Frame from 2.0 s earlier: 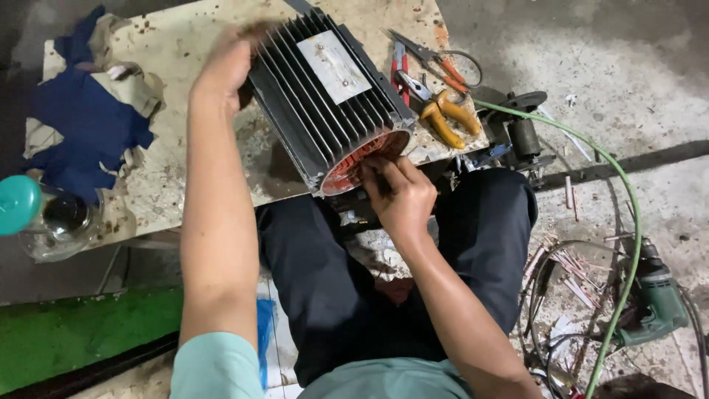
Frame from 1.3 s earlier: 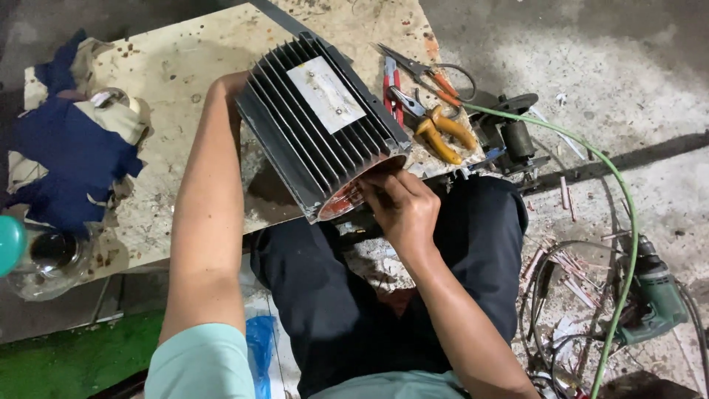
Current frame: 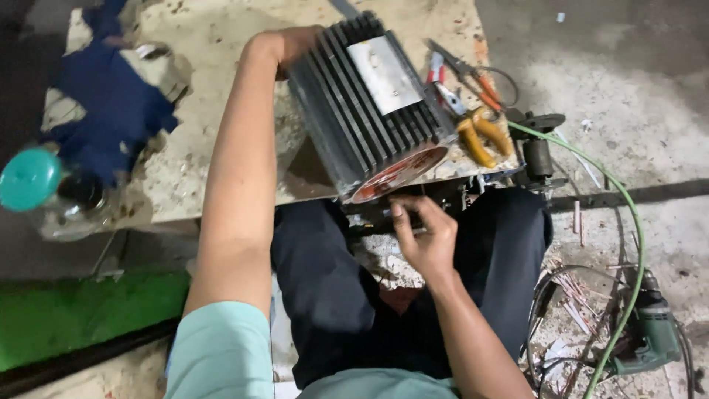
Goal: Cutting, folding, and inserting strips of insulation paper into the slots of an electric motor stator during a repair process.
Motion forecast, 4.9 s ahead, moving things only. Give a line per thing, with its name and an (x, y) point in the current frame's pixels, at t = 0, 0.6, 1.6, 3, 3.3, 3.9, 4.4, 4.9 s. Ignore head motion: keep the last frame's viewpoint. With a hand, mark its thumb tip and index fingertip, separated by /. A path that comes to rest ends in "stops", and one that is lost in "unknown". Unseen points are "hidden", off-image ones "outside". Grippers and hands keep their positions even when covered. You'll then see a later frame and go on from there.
white insulation paper strip: hidden hidden (431, 225) (410, 213) (415, 234) (403, 210) (406, 198) (400, 218)
left hand: (330, 48)/(311, 47) (328, 44)/(333, 41) (406, 262)/(409, 264) (412, 220)/(409, 207) (421, 221)/(425, 204) (416, 200)/(417, 186) (407, 196)/(414, 181) (388, 209)/(386, 203)
right hand: (397, 207)/(394, 205) (398, 208)/(392, 204) (453, 233)/(425, 218) (425, 204)/(420, 200) (437, 195)/(427, 199) (426, 202)/(428, 194) (427, 197)/(429, 185) (410, 243)/(408, 214)

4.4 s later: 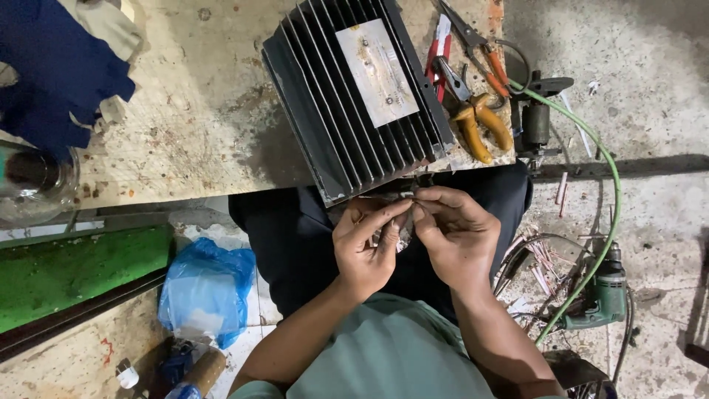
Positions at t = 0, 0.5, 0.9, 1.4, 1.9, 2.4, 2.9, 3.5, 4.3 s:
white insulation paper strip: (397, 213) (388, 225) (419, 225) (430, 229) (431, 216) (433, 219) (418, 227) (398, 237) (440, 205)
left hand: (398, 215)/(407, 201) (377, 215)/(375, 207) (389, 226)/(380, 210) (428, 230)/(435, 224) (422, 216)/(439, 201) (427, 215)/(438, 199) (423, 217)/(432, 209) (413, 221)/(424, 206) (428, 218)/(433, 196)
right hand: (419, 209)/(422, 196) (397, 251)/(397, 222) (456, 225)/(451, 218) (440, 227)/(444, 223) (438, 212)/(447, 204) (451, 215)/(448, 201) (441, 218)/(442, 207) (433, 211)/(437, 198) (441, 203)/(437, 191)

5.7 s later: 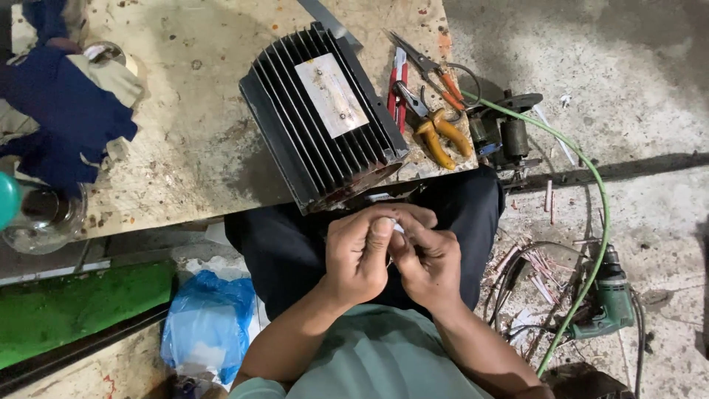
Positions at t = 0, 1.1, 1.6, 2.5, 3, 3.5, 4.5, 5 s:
white insulation paper strip: (397, 229) (396, 244) (389, 247) (363, 235) (389, 229) (384, 237) (378, 251) (370, 253)
left hand: (392, 210)/(426, 214) (373, 208)/(407, 225) (372, 204)/(405, 228) (272, 223)/(323, 245) (394, 237)/(394, 214) (404, 253)/(383, 225) (389, 262)/(383, 241) (376, 261)/(368, 239)
right hand: (396, 230)/(386, 252) (389, 231)/(378, 229) (384, 227)/(381, 243) (407, 244)/(388, 247) (405, 242)/(406, 237) (399, 253)/(404, 242) (380, 274)/(375, 250) (390, 273)/(403, 264)

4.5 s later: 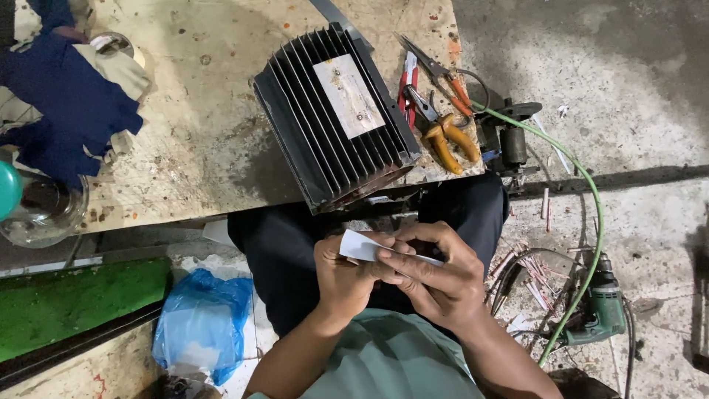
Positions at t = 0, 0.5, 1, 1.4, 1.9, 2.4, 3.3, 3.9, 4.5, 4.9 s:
white insulation paper strip: (388, 253) (380, 254) (403, 271) (408, 283) (388, 306) (394, 302) (386, 295) (405, 304) (388, 298) (328, 280)
left hand: (399, 264)/(393, 243) (386, 263)/(377, 241) (389, 289)/(394, 266) (400, 309)/(401, 280) (390, 328)/(371, 306) (374, 324)/(358, 309) (378, 309)/(370, 305) (352, 319)/(349, 315) (374, 312)/(362, 306) (303, 301)/(286, 293)
right hand: (391, 276)/(386, 251) (400, 275)/(413, 267) (429, 292)/(431, 281) (426, 306)/(420, 286) (426, 317)/(444, 305) (436, 315)/(451, 307) (397, 311)/(391, 299) (475, 306)/(471, 299) (408, 318)/(408, 302) (514, 292)/(515, 270)

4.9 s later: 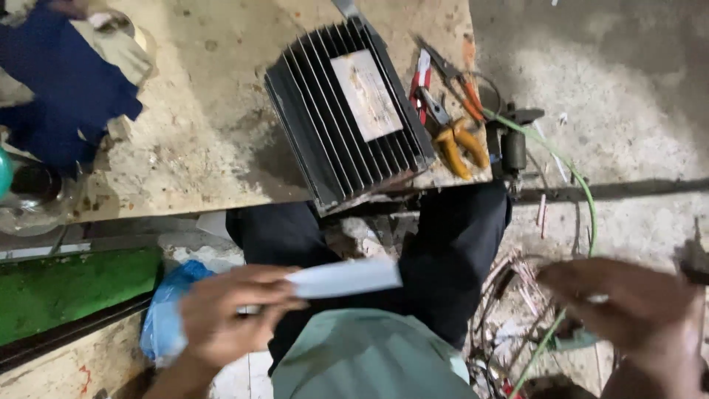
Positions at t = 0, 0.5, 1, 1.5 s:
white insulation paper strip: (341, 279) (402, 266) (389, 254) (483, 91)
left hand: (314, 300)/(299, 292) (392, 260)/(387, 257) (363, 226)/(382, 219) (353, 188)/(287, 139)
right hand: (530, 300)/(533, 278) (427, 289)/(427, 269) (410, 291)/(412, 283) (459, 126)/(440, 100)

